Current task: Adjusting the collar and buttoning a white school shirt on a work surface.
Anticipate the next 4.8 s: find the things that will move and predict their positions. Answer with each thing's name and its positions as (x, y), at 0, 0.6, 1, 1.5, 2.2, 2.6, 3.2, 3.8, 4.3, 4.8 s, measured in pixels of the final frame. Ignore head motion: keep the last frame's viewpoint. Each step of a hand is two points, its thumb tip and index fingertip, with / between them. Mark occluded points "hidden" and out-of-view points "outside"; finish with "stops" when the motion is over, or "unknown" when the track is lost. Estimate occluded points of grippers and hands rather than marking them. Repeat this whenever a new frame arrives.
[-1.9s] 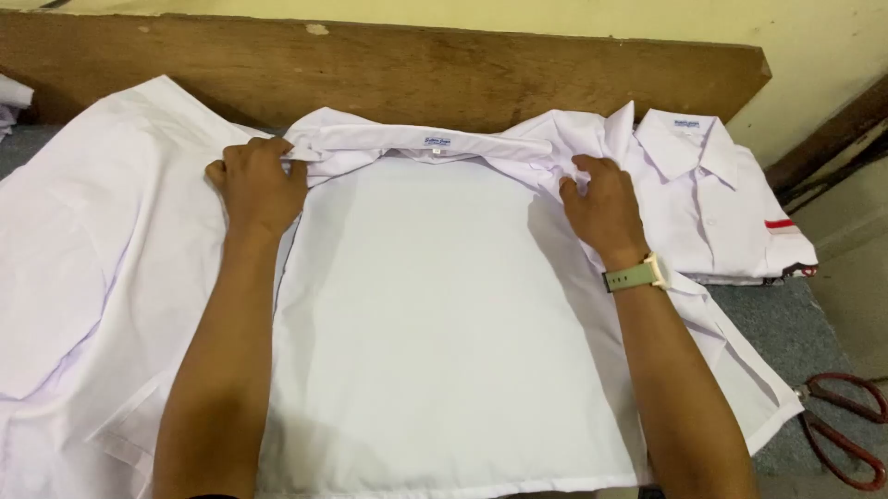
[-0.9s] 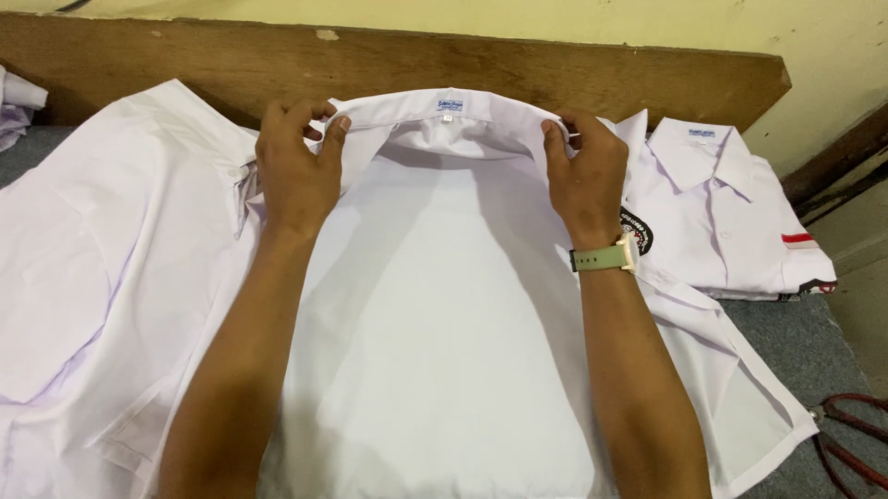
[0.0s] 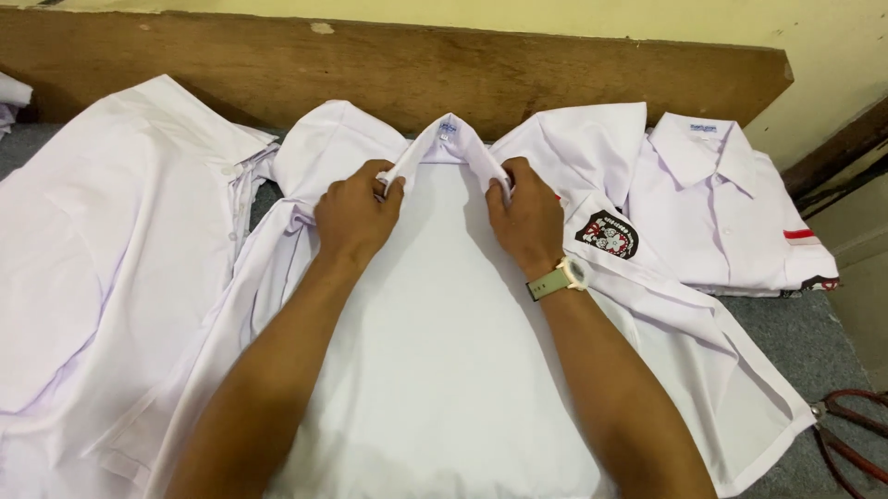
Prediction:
left hand: (396, 179)/(390, 172) (378, 178)/(370, 133) (395, 166)/(400, 162) (434, 200)/(444, 180) (344, 159)/(356, 159) (353, 142)/(338, 145) (332, 155)/(326, 146) (322, 147)/(320, 156) (319, 208)/(301, 198) (305, 155)/(286, 127)
right hand: (496, 184)/(503, 176) (544, 171)/(540, 162) (531, 185)/(524, 153) (470, 201)/(453, 178) (563, 162)/(550, 152) (570, 153)/(565, 149) (583, 155)/(580, 155) (579, 156)/(580, 158) (569, 193)/(577, 174) (576, 168)/(599, 124)

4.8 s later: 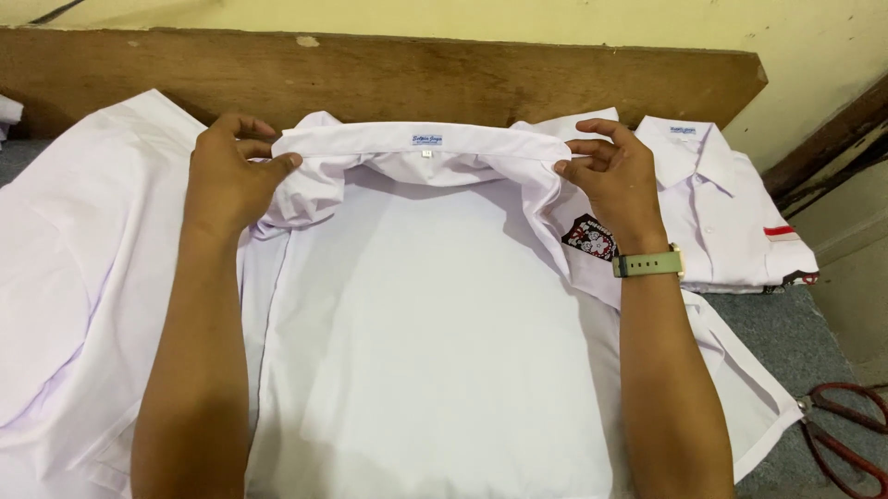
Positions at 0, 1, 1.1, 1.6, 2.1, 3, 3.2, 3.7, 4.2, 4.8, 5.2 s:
left hand: (291, 164)/(272, 137) (296, 159)/(279, 156) (293, 158)/(277, 158) (286, 147)/(277, 135) (387, 165)/(377, 156) (434, 209)/(430, 194) (433, 213)/(432, 198) (434, 214)/(436, 199) (442, 207)/(442, 197) (434, 212)/(438, 203) (438, 216)/(441, 208)
right hand: (558, 171)/(578, 128) (792, 154)/(756, 143) (699, 133)/(701, 140) (548, 172)/(549, 171) (496, 172)/(502, 170) (452, 214)/(446, 196) (449, 214)/(443, 199) (452, 208)/(450, 197) (441, 217)/(438, 210) (452, 211)/(452, 206) (448, 218)/(448, 215)

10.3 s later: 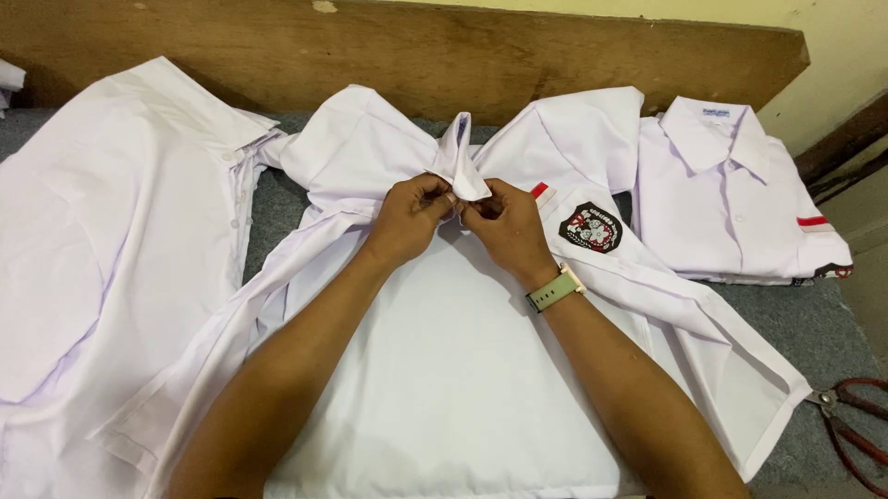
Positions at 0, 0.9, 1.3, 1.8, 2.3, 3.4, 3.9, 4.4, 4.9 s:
left hand: (457, 196)/(463, 203) (455, 199)/(460, 203) (454, 195)/(456, 202) (456, 199)/(461, 203) (463, 192)/(455, 199) (441, 179)/(441, 190) stops
right hand: (459, 205)/(463, 197) (460, 211)/(462, 200) (463, 211)/(462, 199) (452, 210)/(453, 200) (453, 206)/(459, 196) (529, 156)/(523, 189) (456, 210)/(455, 215) (465, 194)/(461, 212) (495, 170)/(490, 205)

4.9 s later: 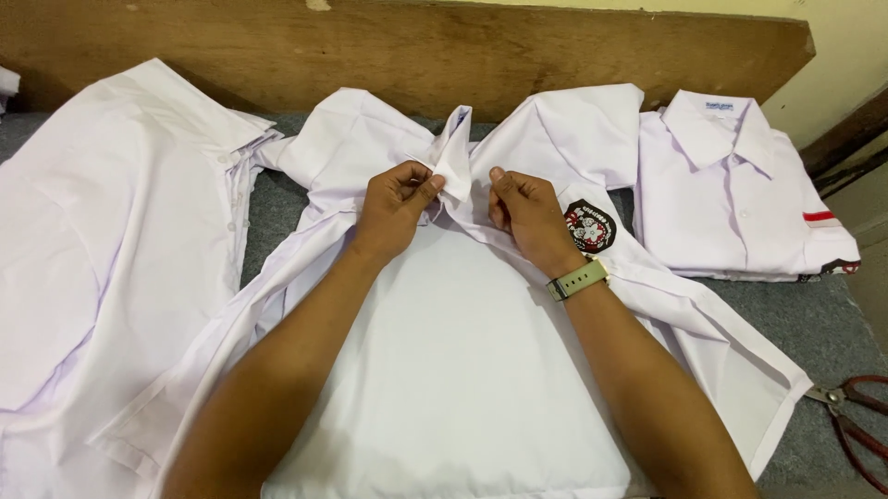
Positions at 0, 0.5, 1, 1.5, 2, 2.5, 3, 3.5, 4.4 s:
left hand: (443, 181)/(442, 190) (446, 181)/(447, 190) (446, 183)/(447, 191) (435, 176)/(439, 186) (438, 179)/(441, 191) (431, 172)/(438, 188) (432, 172)/(438, 187) (448, 189)/(454, 175) (454, 193)/(460, 199)
right hand: (493, 168)/(489, 204) (482, 186)/(474, 218) (467, 202)/(455, 206) (493, 176)/(492, 186) (479, 181)/(489, 208) (459, 222)/(481, 139) (451, 221)/(469, 183) (468, 199)/(481, 170) (469, 195)/(463, 199)

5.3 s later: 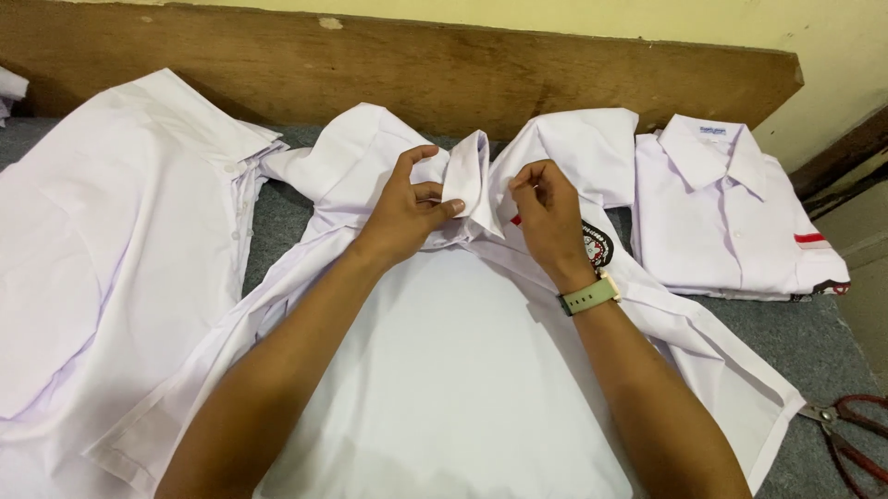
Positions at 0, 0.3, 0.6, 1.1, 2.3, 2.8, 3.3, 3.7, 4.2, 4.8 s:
left hand: (460, 212)/(435, 157) (448, 232)/(450, 174) (467, 185)/(446, 187) (407, 184)/(397, 155) (441, 237)/(436, 227) (425, 228)/(427, 219) (414, 190)/(402, 163) (434, 197)/(439, 180) (395, 195)/(411, 182) (459, 236)/(458, 231)
right hand: (517, 186)/(513, 182) (495, 204)/(489, 208) (479, 202)/(472, 194) (508, 190)/(509, 180) (460, 239)/(454, 235) (458, 244)/(451, 219) (454, 271)/(456, 264) (482, 208)/(482, 189) (517, 191)/(492, 176) (527, 186)/(504, 163)

